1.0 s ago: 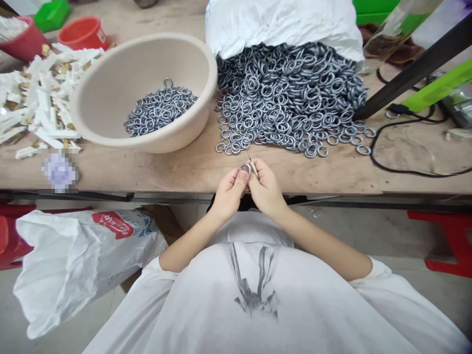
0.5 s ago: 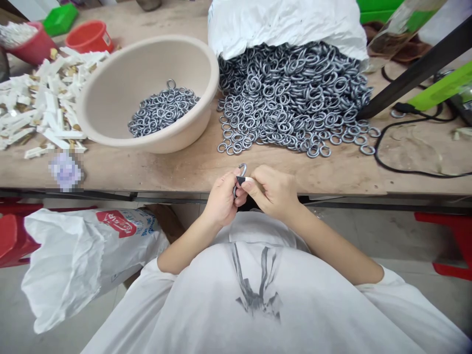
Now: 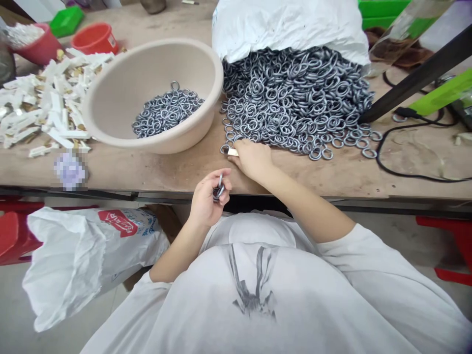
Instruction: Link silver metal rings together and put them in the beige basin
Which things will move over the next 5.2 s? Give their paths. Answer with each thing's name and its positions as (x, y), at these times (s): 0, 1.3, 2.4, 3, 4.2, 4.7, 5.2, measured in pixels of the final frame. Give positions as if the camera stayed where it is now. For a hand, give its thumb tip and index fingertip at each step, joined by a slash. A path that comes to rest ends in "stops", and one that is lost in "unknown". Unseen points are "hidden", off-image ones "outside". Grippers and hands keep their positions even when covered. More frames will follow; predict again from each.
small white-handled knife: (232, 151) (252, 162) (239, 182) (248, 152) (242, 184) (244, 150) (243, 156)
bunch of silver rings: (219, 189) (243, 191) (234, 189) (224, 193) (232, 193) (220, 192) (225, 190)
left hand: (223, 179)/(227, 174) (245, 178)/(240, 193) (238, 168)/(236, 186) (232, 174)/(230, 189) (237, 169)/(234, 185) (228, 174)/(229, 181) (234, 168)/(230, 173)
right hand: (233, 154)/(235, 149) (247, 170)/(263, 184) (236, 183)/(248, 187) (243, 155)/(249, 155) (234, 191)/(255, 196) (243, 151)/(247, 149) (244, 159)/(249, 153)

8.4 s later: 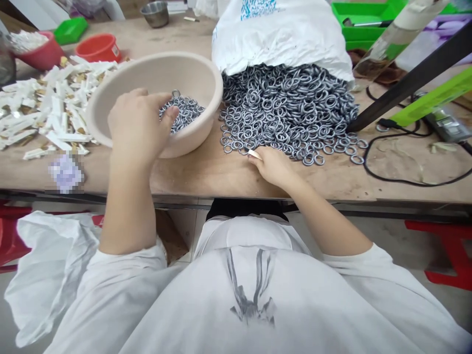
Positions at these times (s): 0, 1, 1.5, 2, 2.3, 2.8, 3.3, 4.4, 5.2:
small white-handled knife: (254, 154) (253, 180) (245, 186) (248, 162) (227, 146) (238, 156) (237, 178) (233, 153) (250, 161)
bunch of silver rings: hidden (245, 180) (241, 180) (238, 188) (219, 179) (231, 172) (231, 176) (218, 186) (235, 179)
left hand: (183, 111)/(178, 105) (240, 171)/(244, 194) (243, 173)/(237, 189) (239, 180)/(234, 197) (221, 171)/(223, 169) (234, 167)/(231, 179) (232, 162)/(229, 183) (224, 173)/(227, 171) (240, 167)/(235, 185)
right hand: (249, 157)/(255, 163) (237, 184)/(241, 185) (243, 191)/(251, 196) (244, 161)/(257, 175) (228, 151)/(230, 144) (229, 162)/(240, 174) (236, 181)/(247, 187) (237, 155)/(238, 155) (237, 166)/(241, 174)

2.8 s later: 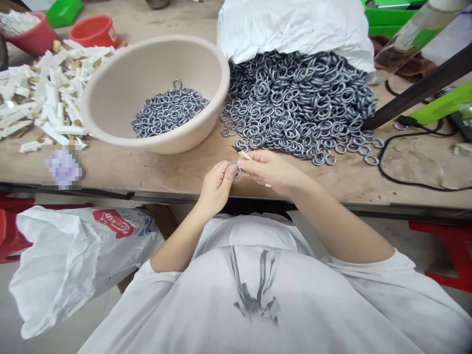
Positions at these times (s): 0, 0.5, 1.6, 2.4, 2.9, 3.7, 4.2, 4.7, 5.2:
small white-handled knife: (244, 154) (243, 179) (237, 150) (257, 161) (244, 180) (244, 137) (252, 173) (242, 180) (239, 143)
bunch of silver rings: (236, 172) (237, 177) (221, 186) (240, 180) (238, 179) (219, 190) (239, 181) (235, 182) (229, 187)
left hand: (239, 167)/(235, 178) (238, 162)/(234, 183) (228, 172)/(231, 170) (246, 167)/(240, 185) (244, 166)/(235, 185) (226, 173)/(229, 178) (243, 168)/(239, 182) (239, 167)/(234, 181) (234, 172)/(236, 180)
right hand: (234, 162)/(246, 174) (242, 182)/(252, 188) (242, 152)/(243, 153) (243, 167)/(246, 174) (238, 185)/(258, 193) (244, 141)/(245, 143) (237, 179)/(242, 169) (236, 187)/(251, 194) (236, 147)/(244, 142)

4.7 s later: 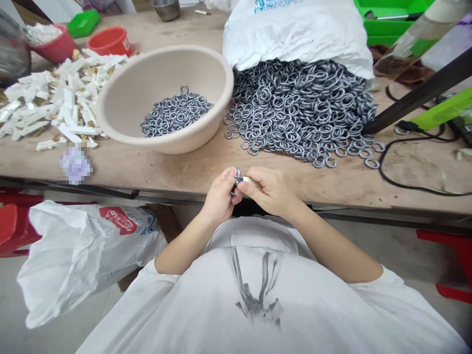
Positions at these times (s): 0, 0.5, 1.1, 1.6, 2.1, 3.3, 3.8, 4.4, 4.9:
small white-handled knife: (243, 179) (241, 145) (255, 144) (258, 164) (255, 160) (245, 148) (259, 157) (262, 164) (248, 184)
bunch of silver rings: (236, 181) (230, 185) (222, 184) (243, 187) (242, 183) (225, 188) (236, 184) (241, 183) (240, 185)
left hand: (241, 166)/(235, 180) (235, 171)/(238, 179) (234, 167)/(227, 173) (256, 168)/(249, 182) (248, 167)/(243, 182) (232, 173)/(223, 184) (240, 163)/(246, 176) (246, 170)/(241, 188) (245, 172)/(239, 188)
right hand: (237, 185)/(251, 193) (238, 149)/(246, 144) (257, 147)/(259, 147) (249, 168)/(252, 169) (248, 168)/(251, 173) (248, 149)/(251, 149) (241, 158)/(245, 172) (250, 166)/(256, 177) (243, 187)/(262, 197)

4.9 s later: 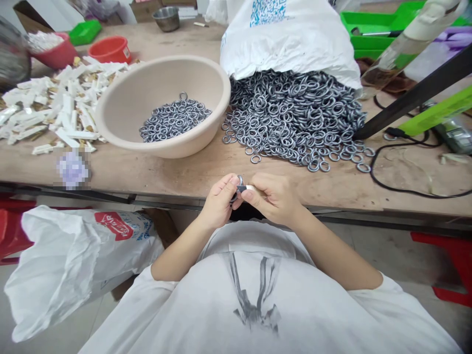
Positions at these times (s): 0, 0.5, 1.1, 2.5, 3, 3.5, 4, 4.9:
small white-handled knife: (246, 188) (256, 161) (252, 162) (243, 150) (249, 165) (253, 166) (243, 182) (225, 143)
bunch of silver rings: (237, 189) (238, 194) (237, 197) (224, 194) (224, 181) (240, 191) (234, 189) (215, 190)
left hand: (242, 176)/(237, 192) (244, 185)/(240, 202) (243, 173)/(249, 190) (231, 179)/(234, 176) (240, 174)/(238, 179) (249, 173)/(244, 183) (244, 171)/(235, 187) (220, 176)/(224, 174)
right hand: (241, 191)/(259, 200) (249, 161)/(256, 167) (246, 167)/(248, 183) (245, 153)/(249, 152) (238, 173)/(248, 186) (242, 169)/(238, 177) (241, 185)/(255, 194) (226, 148)/(229, 143)

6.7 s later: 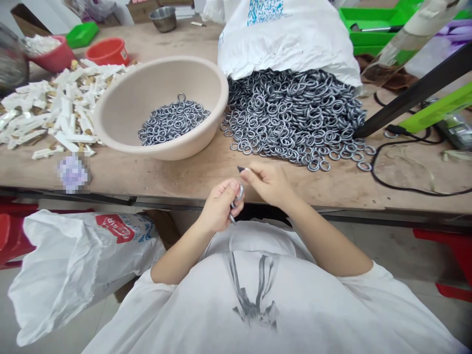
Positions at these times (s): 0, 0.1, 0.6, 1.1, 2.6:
small white-handled knife: (243, 170) (250, 165) (267, 158) (267, 161) (270, 176)
left hand: (242, 181)/(238, 198) (241, 180)/(236, 199) (214, 113)/(207, 106) (246, 161)/(246, 146) (263, 186)/(245, 186)
right hand: (240, 174)/(257, 186) (247, 165)/(263, 179) (266, 158)/(273, 174) (265, 162)/(267, 173) (256, 177)/(245, 177)

